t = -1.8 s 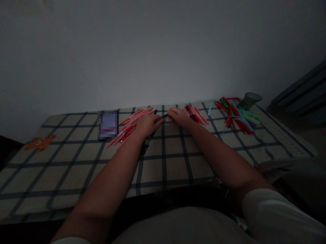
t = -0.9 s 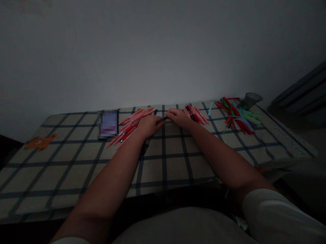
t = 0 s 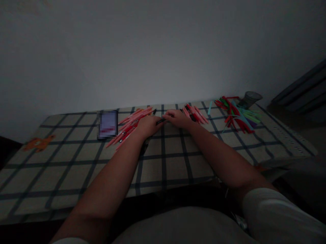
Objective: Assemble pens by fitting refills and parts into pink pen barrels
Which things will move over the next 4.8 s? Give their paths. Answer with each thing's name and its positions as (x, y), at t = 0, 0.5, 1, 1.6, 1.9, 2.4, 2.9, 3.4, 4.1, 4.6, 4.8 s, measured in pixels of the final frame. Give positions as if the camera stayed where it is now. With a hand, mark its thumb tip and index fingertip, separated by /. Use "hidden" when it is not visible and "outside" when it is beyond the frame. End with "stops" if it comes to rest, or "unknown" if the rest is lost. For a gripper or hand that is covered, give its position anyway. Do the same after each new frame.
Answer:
short black pen cap: (164, 119) (165, 116) (171, 112) (172, 113) (172, 114) stops

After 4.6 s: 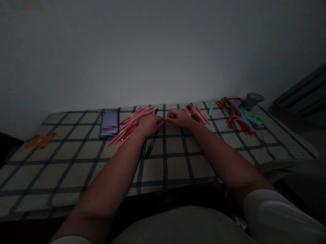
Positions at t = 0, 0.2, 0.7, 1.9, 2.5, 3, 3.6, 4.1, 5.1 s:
black pen with refill: (160, 121) (161, 121) (161, 121) (161, 121) (160, 121) (161, 122) (161, 122) (160, 118) (156, 114)
short black pen cap: (173, 116) (173, 116) (173, 116) (173, 116) (173, 116) (172, 117) (172, 117) (173, 114) (179, 105)
left hand: (165, 122)/(163, 122) (165, 122)/(164, 122) (165, 123)/(164, 122) (165, 122)/(164, 121) (165, 122)/(164, 121) (165, 124)/(163, 123) (165, 123)/(164, 122) (163, 119)/(162, 119) (158, 114)/(159, 114)
right hand: (164, 120)/(168, 119) (164, 120)/(168, 119) (163, 120)/(168, 120) (164, 120)/(168, 121) (165, 119)/(168, 120) (164, 121)/(167, 123) (164, 121)/(166, 122) (168, 118)/(167, 117) (176, 108)/(176, 108)

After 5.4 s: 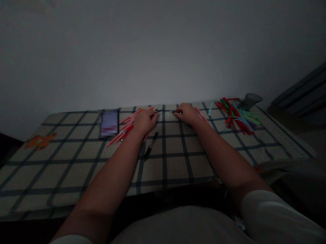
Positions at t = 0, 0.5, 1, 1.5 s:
right hand: (174, 113)/(175, 113) (176, 115)/(176, 114) (172, 112)/(170, 109) (170, 114)/(168, 114)

